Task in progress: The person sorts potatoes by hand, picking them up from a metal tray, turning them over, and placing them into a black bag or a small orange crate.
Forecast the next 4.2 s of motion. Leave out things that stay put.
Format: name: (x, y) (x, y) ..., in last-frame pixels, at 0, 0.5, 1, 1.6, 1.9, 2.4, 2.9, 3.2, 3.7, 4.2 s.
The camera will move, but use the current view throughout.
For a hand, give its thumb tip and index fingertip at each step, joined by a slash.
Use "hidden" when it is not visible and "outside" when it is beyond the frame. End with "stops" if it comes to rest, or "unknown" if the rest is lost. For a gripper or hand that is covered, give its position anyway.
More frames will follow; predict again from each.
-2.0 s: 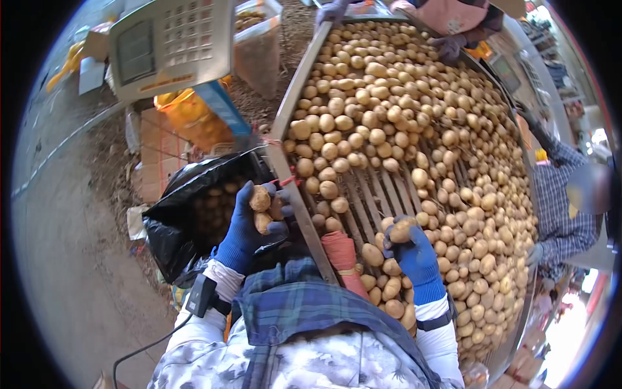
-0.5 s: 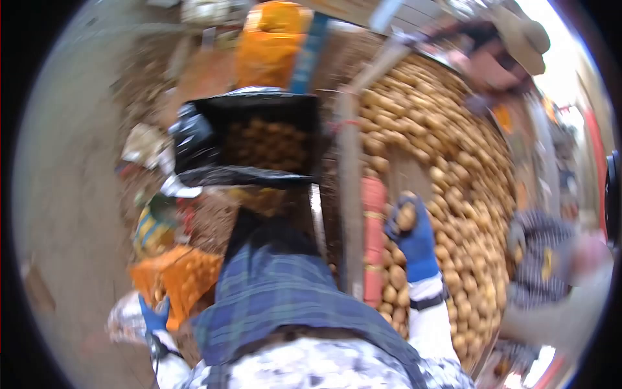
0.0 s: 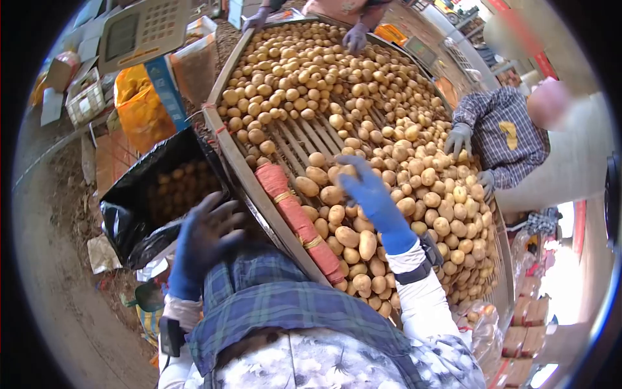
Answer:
oval brown potato: (345, 174) (270, 182) (268, 177) (267, 163) (284, 151) (271, 165) (261, 160) (254, 154) (257, 153) (264, 127)
oblong tan potato: hidden (309, 212) (277, 175) (278, 169) (292, 164) (284, 180) (272, 180) (266, 164) (269, 168) (270, 151)
long yellow potato: hidden hidden hidden (329, 155) (327, 148) (279, 147) (269, 143) (257, 133) (259, 132) (266, 109)
oval tan potato: hidden hidden hidden hidden hidden hidden (291, 144) (276, 131) (277, 131) (282, 109)
large tan potato: (307, 186) (307, 186) (307, 186) (307, 186) (307, 186) (307, 186) (307, 186) (307, 168) (289, 178) (288, 167)
left hand: (198, 210)/(222, 194) (269, 161)/(280, 171) (277, 153)/(297, 161) (274, 133)/(289, 143) (293, 126)/(305, 138) (275, 130)/(290, 148) (263, 128)/(296, 142) (247, 116)/(277, 123) (287, 164)/(270, 127) (267, 111)/(281, 115)
right hand: (341, 177)/(338, 161) (331, 213)/(342, 205) (318, 205)/(317, 188) (333, 154)/(329, 151) (329, 147)/(327, 145) (322, 219)/(320, 210) (320, 154)/(326, 139) (307, 151)/(314, 136) (329, 134)/(329, 131) (308, 157)/(319, 147)

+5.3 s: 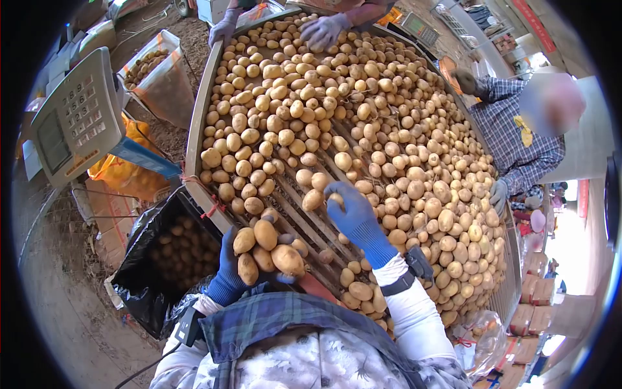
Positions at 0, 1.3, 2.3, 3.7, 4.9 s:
oval brown potato: (248, 269) (250, 272) (252, 261) (169, 304) hidden
oblong tan potato: (263, 259) (263, 258) (263, 245) (172, 297) hidden
long yellow potato: (244, 240) (241, 244) (238, 234) (159, 286) hidden
oval tan potato: (265, 234) (260, 233) (258, 219) (168, 274) hidden
large tan potato: (288, 260) (286, 254) (286, 236) (180, 286) hidden
pair of yellow potatoes: (335, 202) (340, 160) (333, 199) (174, 273) hidden
left hand: (237, 224)/(277, 219) (224, 231)/(267, 221) (216, 223)/(259, 203) (148, 289)/(162, 277) (272, 225)/(273, 179)
right hand: (330, 204)/(331, 188) (351, 162)/(349, 158) (326, 193)/(318, 177) (170, 272)/(173, 253) (305, 198)/(329, 175)

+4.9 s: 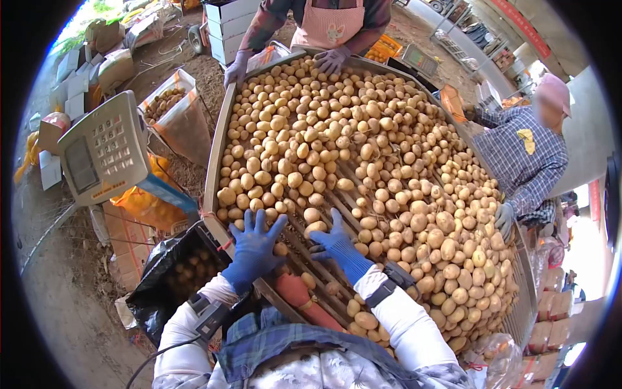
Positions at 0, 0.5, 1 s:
small yellow potato: (316, 230) (297, 168) (314, 163)
left hand: (282, 259)/(283, 217) (279, 217)/(290, 188) (288, 185)/(294, 159)
right hand: (312, 234)/(335, 213) (290, 173)/(325, 159) (321, 169)/(335, 140)

